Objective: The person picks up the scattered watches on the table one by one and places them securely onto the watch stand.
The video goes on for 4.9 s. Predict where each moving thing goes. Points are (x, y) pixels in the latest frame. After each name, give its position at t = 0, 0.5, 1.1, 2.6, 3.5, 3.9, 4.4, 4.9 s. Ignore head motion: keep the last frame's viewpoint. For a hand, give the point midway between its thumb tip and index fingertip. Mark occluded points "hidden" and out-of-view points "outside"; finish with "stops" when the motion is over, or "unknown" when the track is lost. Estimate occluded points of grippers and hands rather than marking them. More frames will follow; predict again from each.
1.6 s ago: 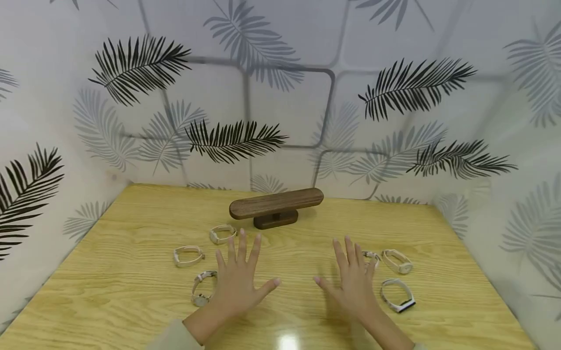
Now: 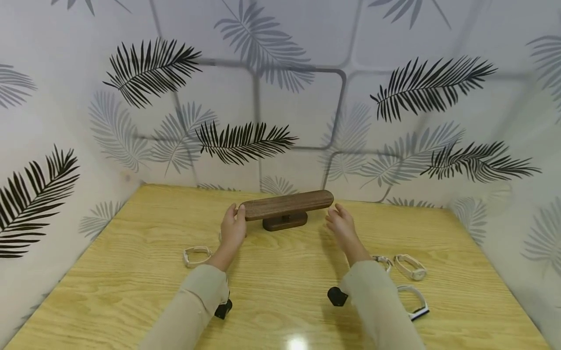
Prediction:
dark wooden watch stand: (286, 207) (286, 207) (288, 209) (292, 219) (298, 232) (302, 238) (307, 246) (313, 247)
left hand: (244, 202) (245, 205) (249, 206) (250, 213) (253, 223) (255, 229) (259, 235) (264, 237)
right hand: (331, 204) (328, 204) (331, 206) (337, 217) (345, 230) (348, 237) (355, 245) (362, 248)

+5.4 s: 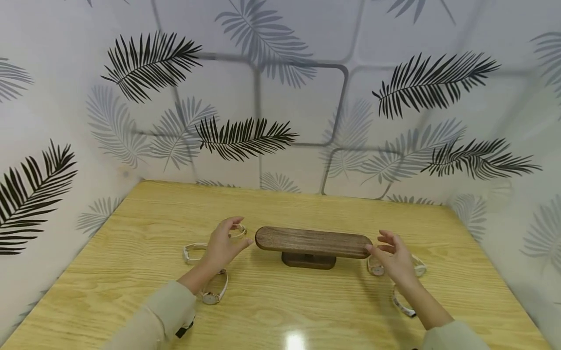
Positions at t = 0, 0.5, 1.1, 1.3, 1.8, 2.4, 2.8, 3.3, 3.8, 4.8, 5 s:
white watch with round dial: (235, 230) (235, 230) (233, 231) (234, 231) (234, 231) (241, 233) (247, 234) (255, 235) (257, 236) stops
left hand: (253, 224) (235, 222) (234, 227) (234, 229) (234, 230) (246, 228) (254, 228) (262, 231) (264, 232) stops
right hand: (367, 233) (355, 237) (353, 239) stops

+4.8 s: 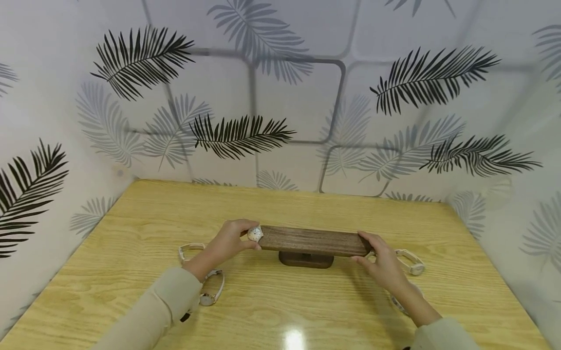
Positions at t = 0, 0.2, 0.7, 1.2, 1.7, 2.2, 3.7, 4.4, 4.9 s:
white watch with round dial: (255, 234) (256, 234) (257, 235) (257, 236) (266, 237) (267, 237) (285, 238) (296, 239) (302, 239)
left hand: (264, 230) (265, 231) (266, 231) (263, 233) (272, 234) (273, 233) (289, 235) (300, 237) (305, 237)

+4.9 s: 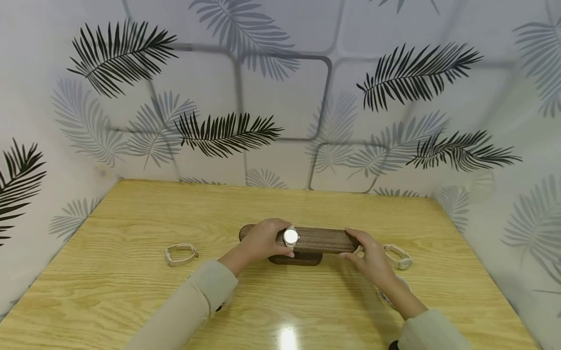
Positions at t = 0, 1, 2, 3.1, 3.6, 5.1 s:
white watch with round dial: (398, 257) (398, 257) (398, 255) (373, 245) (361, 242) (356, 243)
left hand: (294, 235) (263, 230) stops
right hand: (340, 237) (383, 239) (390, 255) (366, 239) (353, 234) (348, 239)

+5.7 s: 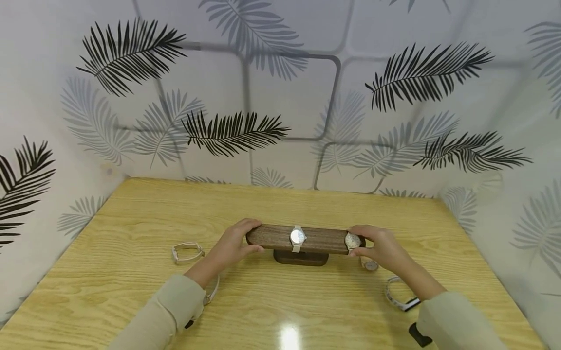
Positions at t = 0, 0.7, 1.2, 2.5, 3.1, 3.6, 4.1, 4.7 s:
white watch with round dial: (352, 241) (353, 242) (343, 241) (315, 240) stops
left hand: (266, 230) (266, 230) (266, 231) (266, 231) (263, 229) (240, 232) (204, 239) (191, 249)
right hand: (345, 238) (347, 237) (338, 237) (312, 236) (320, 234) (339, 237) stops

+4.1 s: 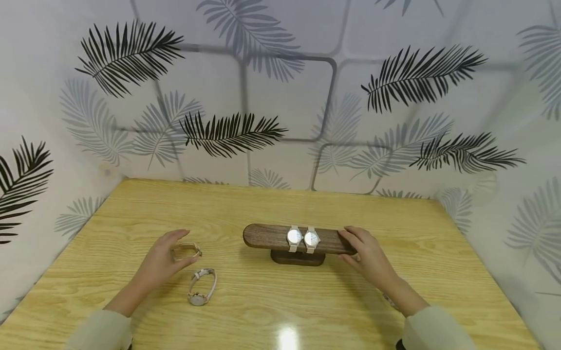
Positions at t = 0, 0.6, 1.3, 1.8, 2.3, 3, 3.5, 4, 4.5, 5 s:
white watch with round dial: (186, 253) (185, 252) (197, 247) (215, 240) (238, 232) (245, 233) stops
left hand: (202, 240) (188, 249) (200, 239) (222, 233) (245, 228) (253, 229) (255, 230) stops

